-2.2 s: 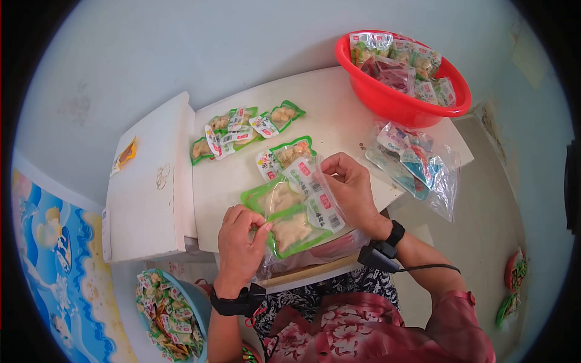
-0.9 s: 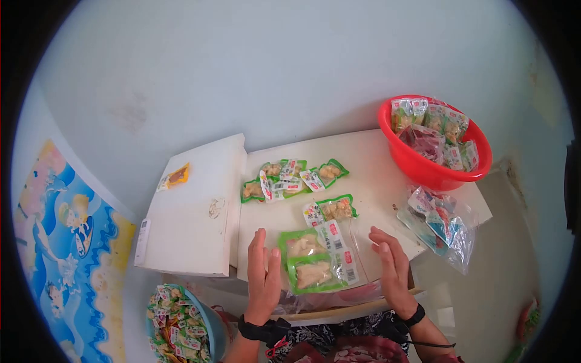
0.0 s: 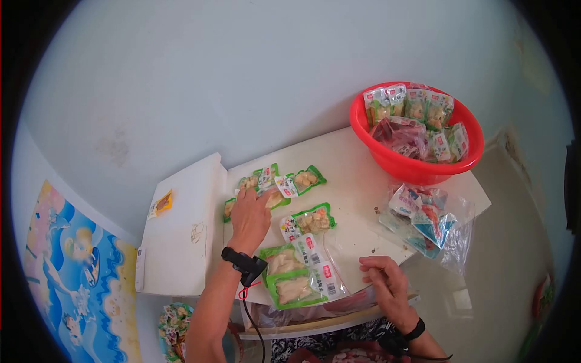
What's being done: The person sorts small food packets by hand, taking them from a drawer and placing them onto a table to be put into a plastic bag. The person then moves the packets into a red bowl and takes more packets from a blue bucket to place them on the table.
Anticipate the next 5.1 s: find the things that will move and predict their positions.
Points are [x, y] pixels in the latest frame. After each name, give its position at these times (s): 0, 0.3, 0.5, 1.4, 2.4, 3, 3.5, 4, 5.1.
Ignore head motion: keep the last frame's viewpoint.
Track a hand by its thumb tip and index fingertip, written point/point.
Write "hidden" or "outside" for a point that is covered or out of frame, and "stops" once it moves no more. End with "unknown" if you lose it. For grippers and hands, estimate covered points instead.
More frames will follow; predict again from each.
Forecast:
clear zip bag with green snack packets: [300, 271] [300, 271] [300, 271] [300, 271] [300, 271] [300, 271] [300, 271] [301, 270] [284, 275]
green-edged packet of pale food: [269, 197] [266, 196] [264, 195] [295, 282] [341, 300] [356, 280] [386, 254] [387, 255] [330, 282]
left hand: [268, 211]/[267, 195] [266, 216]/[261, 208] [264, 216]/[260, 212] [264, 292]/[259, 291] [331, 320]/[332, 317] [362, 308]/[361, 295] [339, 264]/[319, 238] [323, 260]/[319, 235] [292, 279]/[270, 252]
right hand: [372, 271]/[365, 264] [370, 272]/[364, 266] [370, 272]/[363, 266] [362, 288]/[353, 276] [372, 274]/[370, 280] [387, 300]/[383, 283] [403, 261]/[402, 256] [409, 260]/[409, 244] [320, 274]/[321, 263]

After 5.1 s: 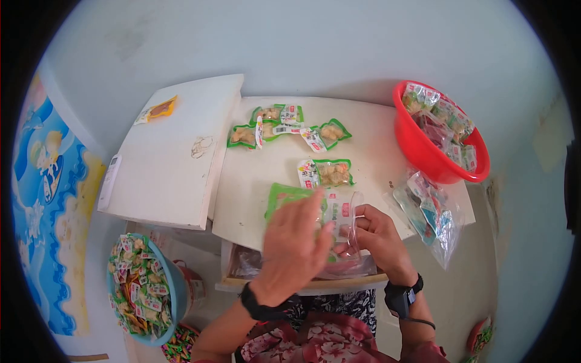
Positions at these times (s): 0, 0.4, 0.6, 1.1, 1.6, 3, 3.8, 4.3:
clear zip bag with green snack packets: [316, 218] [307, 224] [302, 220] [327, 219] [372, 222] stops
green-edged packet of pale food: [334, 241] [314, 246] [310, 241] hidden hidden hidden hidden hidden
green-edged packet of pale food: [280, 131] [280, 131] [280, 131] [280, 131] [280, 131] [314, 141] [406, 301] [404, 259]
left hand: [324, 224]/[319, 185] [291, 239]/[258, 184] [284, 232]/[255, 182] [270, 195]/[270, 168] [265, 166]/[264, 153] [289, 152]/[293, 149] [401, 276]/[411, 266] [340, 229]/[343, 206]
right hand: [346, 227]/[343, 217] [334, 223]/[335, 212] [330, 215]/[334, 206] [372, 221]/[373, 216] [378, 228]/[377, 222] [385, 234]/[384, 228] [411, 280]/[375, 244] [421, 257]/[420, 250]

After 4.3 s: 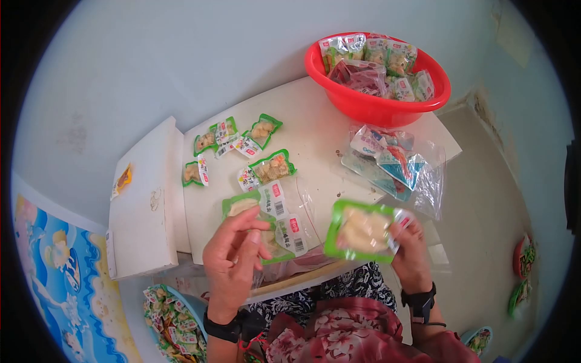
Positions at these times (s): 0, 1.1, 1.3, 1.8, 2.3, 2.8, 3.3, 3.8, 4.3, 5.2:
clear zip bag with green snack packets: [272, 221] [256, 228] [256, 228] [252, 231] [244, 234] [245, 233] [244, 224] [247, 226] [198, 232] [186, 249]
green-edged packet of pale food: [368, 231] [335, 213] [323, 226] [282, 243] [258, 246] [253, 246] [259, 236] [258, 236] [223, 232] [215, 248]
left hand: [255, 233]/[255, 209] [234, 254]/[214, 236] [240, 260]/[218, 237] [240, 265]/[222, 239] [237, 264]/[220, 239] [255, 265]/[225, 238] [268, 250]/[253, 224] [268, 249]/[253, 224] [248, 248]/[197, 225] [169, 233]/[176, 219]
right hand: [386, 225]/[383, 216] [354, 207]/[352, 205] [344, 216]/[342, 214] [299, 232]/[296, 230] [274, 241]/[277, 226] [273, 237]/[286, 234] [288, 229]/[293, 216] [279, 240]/[287, 193] [228, 209]/[215, 207] [217, 252]/[189, 198]

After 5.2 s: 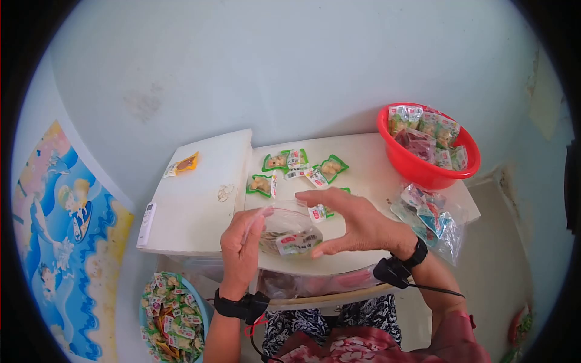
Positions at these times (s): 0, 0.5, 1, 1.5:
clear zip bag with green snack packets: [289, 232] [316, 214] [327, 219] [332, 218]
green-edged packet of pale food: [296, 243] [329, 231] [340, 229] [345, 229]
left hand: [261, 220]/[268, 211] [282, 191]/[295, 192] [295, 224]/[290, 201] [288, 213]/[291, 208]
right hand: [312, 242]/[302, 195] [340, 208]/[335, 199] [355, 196]/[348, 198] [350, 201]/[346, 203]

